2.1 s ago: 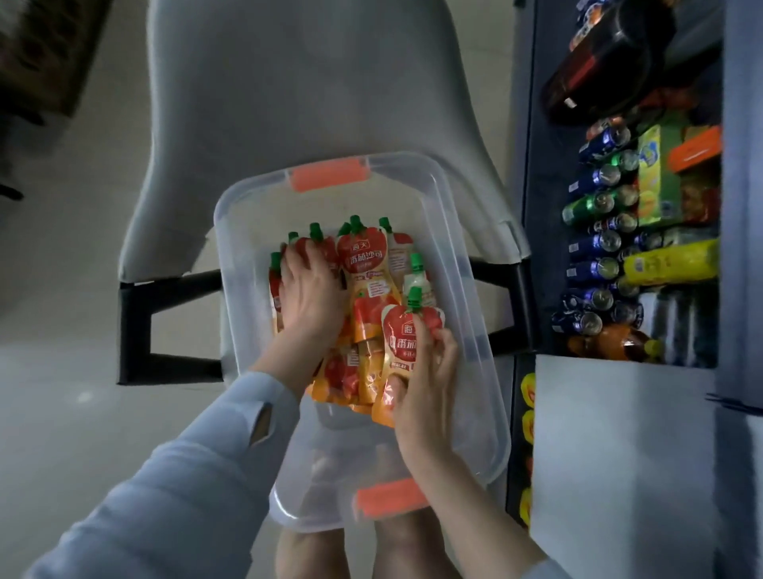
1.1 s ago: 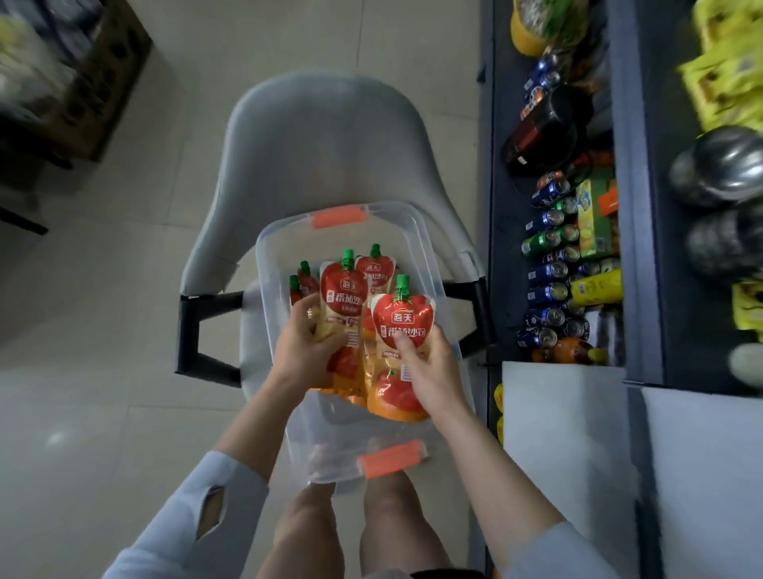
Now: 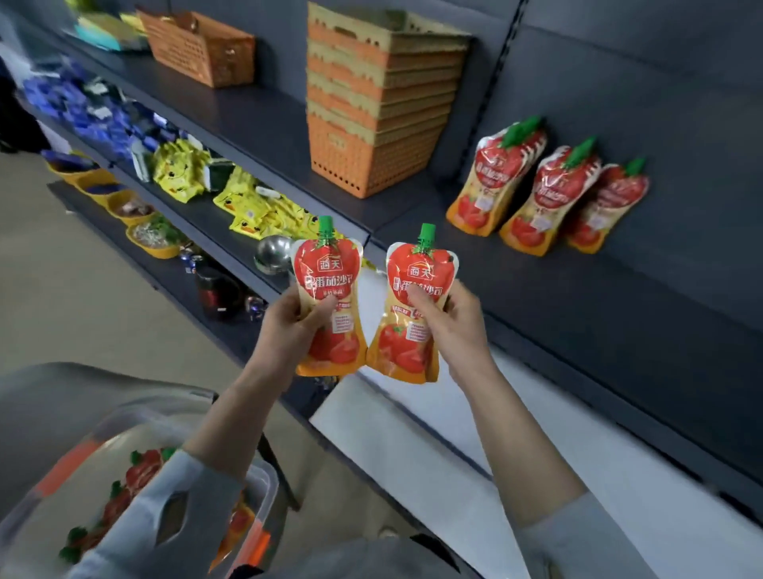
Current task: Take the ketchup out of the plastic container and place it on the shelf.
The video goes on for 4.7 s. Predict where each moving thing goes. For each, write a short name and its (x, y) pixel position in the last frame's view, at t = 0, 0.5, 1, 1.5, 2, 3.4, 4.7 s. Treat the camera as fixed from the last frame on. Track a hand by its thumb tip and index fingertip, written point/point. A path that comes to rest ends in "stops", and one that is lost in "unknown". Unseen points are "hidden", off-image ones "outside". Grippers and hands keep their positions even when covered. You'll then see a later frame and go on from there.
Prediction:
red ketchup pouch with green cap: (412, 308) (561, 225) (544, 208) stops
red ketchup pouch with green cap: (328, 304) (444, 224) (458, 223) (486, 234) (602, 254) (619, 198) (619, 198)
left hand: (333, 300)/(336, 294) (455, 217)/(453, 207) (471, 211)/(465, 205) (497, 226)/(490, 216) (574, 264)/(569, 246) (582, 270)/(586, 238) (181, 557)/(172, 535)
right hand: (408, 285)/(412, 280) (559, 211)/(566, 205) (544, 194)/(554, 195) (588, 178)/(606, 175) (632, 218)/(634, 217) (653, 201)/(665, 181) (208, 477)/(210, 452)

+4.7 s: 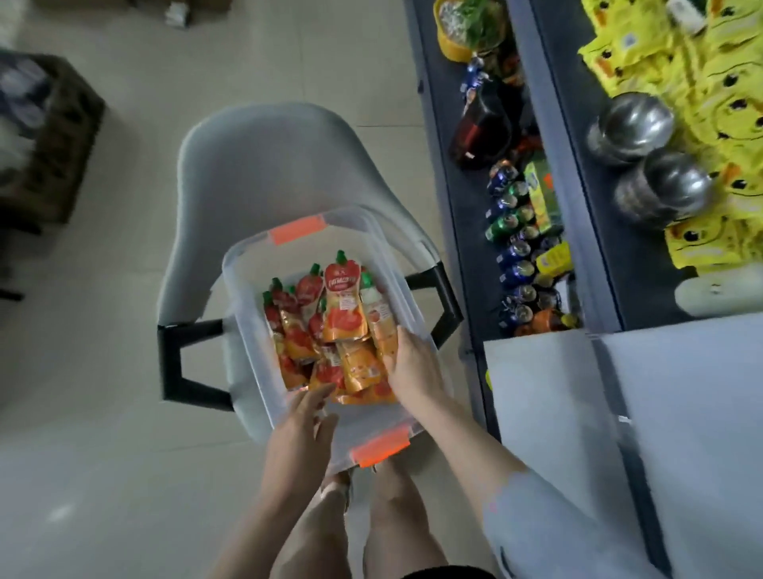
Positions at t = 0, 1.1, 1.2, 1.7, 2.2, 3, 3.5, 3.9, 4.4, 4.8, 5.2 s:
red ketchup pouch with green cap: hidden (385, 339) (390, 337) (539, 442) outside hidden hidden hidden hidden hidden hidden
red ketchup pouch with green cap: (343, 301) (319, 300) (315, 307) (373, 397) outside hidden hidden hidden hidden hidden hidden
left hand: (334, 414)/(337, 385) (334, 300)/(311, 292) (329, 303)/(309, 294) (371, 351)/(369, 340) outside/(743, 436) unknown
right hand: (388, 350)/(400, 323) (373, 335)/(377, 329) (375, 324)/(376, 329) (509, 370)/(506, 365) outside unknown

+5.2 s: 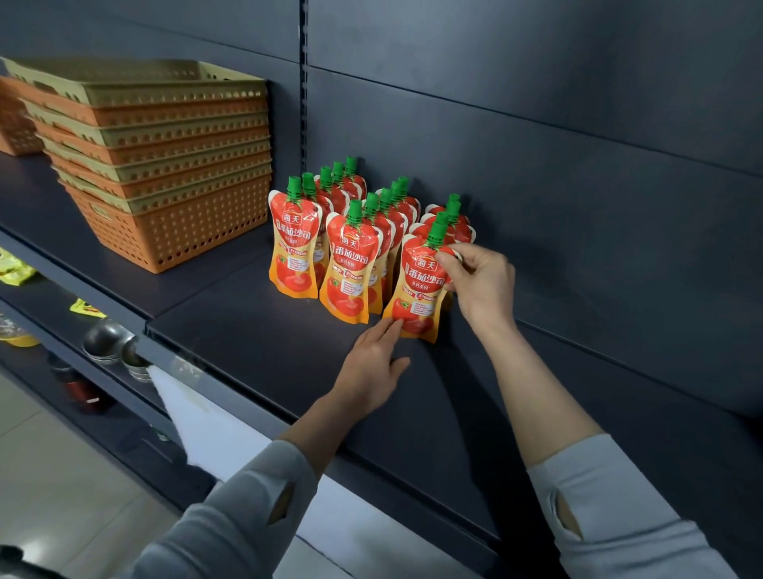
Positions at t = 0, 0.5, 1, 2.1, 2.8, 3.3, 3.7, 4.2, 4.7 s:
red ketchup pouch with green cap: hidden hidden hidden outside outside outside outside outside (248, 492)
red ketchup pouch with green cap: hidden hidden hidden outside outside outside outside outside (121, 496)
left hand: (406, 355)/(397, 312) (404, 353)/(395, 311) (240, 377)/(253, 351) outside outside outside outside outside (122, 483)/(143, 468)
right hand: (437, 251)/(439, 248) (436, 258)/(446, 242) (383, 347)/(383, 321) outside outside outside outside outside (233, 460)/(241, 455)

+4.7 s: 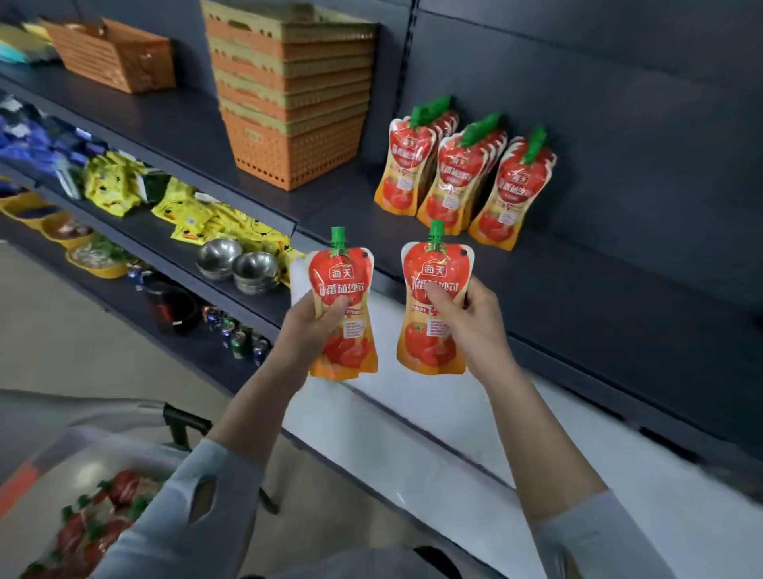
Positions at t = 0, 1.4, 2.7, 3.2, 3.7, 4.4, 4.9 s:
red ketchup pouch with green cap: (433, 304) (517, 190) stops
red ketchup pouch with green cap: (342, 310) (476, 226) (594, 188) (595, 185) (609, 175) stops
left hand: (347, 299)/(348, 299) (471, 218)/(466, 215) (553, 248)/(546, 215) (552, 250)/(544, 214) (556, 257)/(560, 235) (224, 457)/(230, 440) (117, 570)/(90, 560)
right hand: (426, 282)/(429, 280) (520, 185)/(518, 186) (599, 172)/(597, 176) (598, 171)/(592, 175) (606, 215)/(611, 202) (308, 418)/(302, 408) (168, 531)/(172, 493)

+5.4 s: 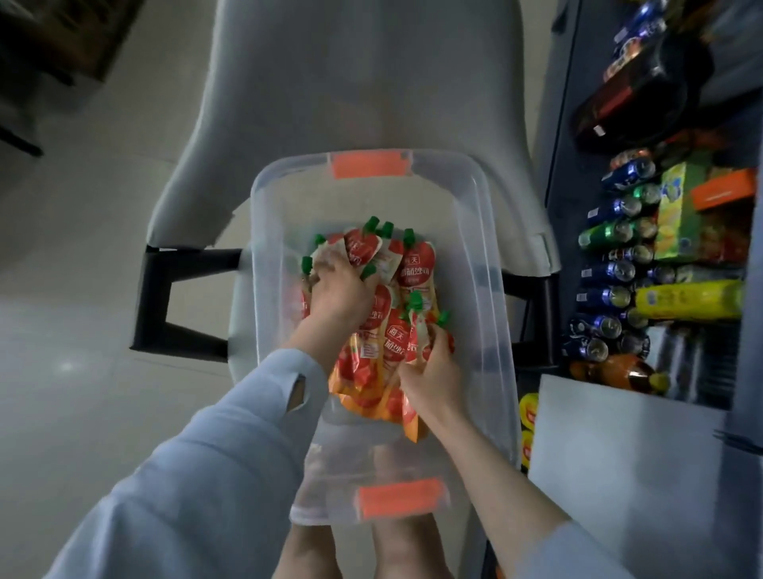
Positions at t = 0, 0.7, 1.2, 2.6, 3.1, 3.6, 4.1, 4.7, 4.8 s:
red ketchup pouch with green cap: (417, 370) (439, 367) outside hidden hidden hidden hidden hidden hidden
red ketchup pouch with green cap: (330, 272) (355, 341) outside hidden hidden hidden hidden hidden hidden
left hand: (372, 273)/(329, 251) (365, 315)/(353, 311) (568, 574)/(549, 529) unknown
right hand: (401, 357)/(422, 319) (424, 337)/(424, 335) outside unknown

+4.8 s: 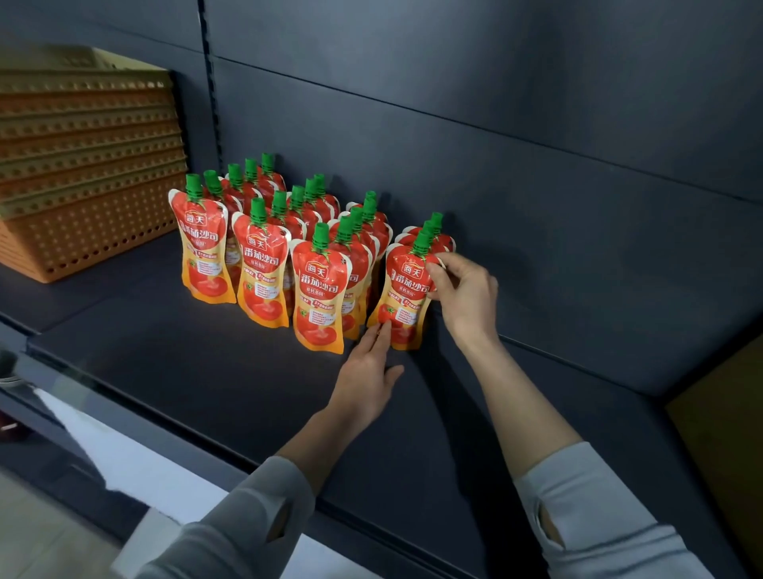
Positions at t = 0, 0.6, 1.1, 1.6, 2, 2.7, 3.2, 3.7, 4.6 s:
left hand: (399, 363)/(385, 314) (376, 367)/(375, 329) (54, 512)/(75, 482) outside outside outside outside outside outside
right hand: (428, 262)/(432, 252) (432, 304)/(447, 279) (200, 482)/(211, 453) outside outside outside outside outside outside

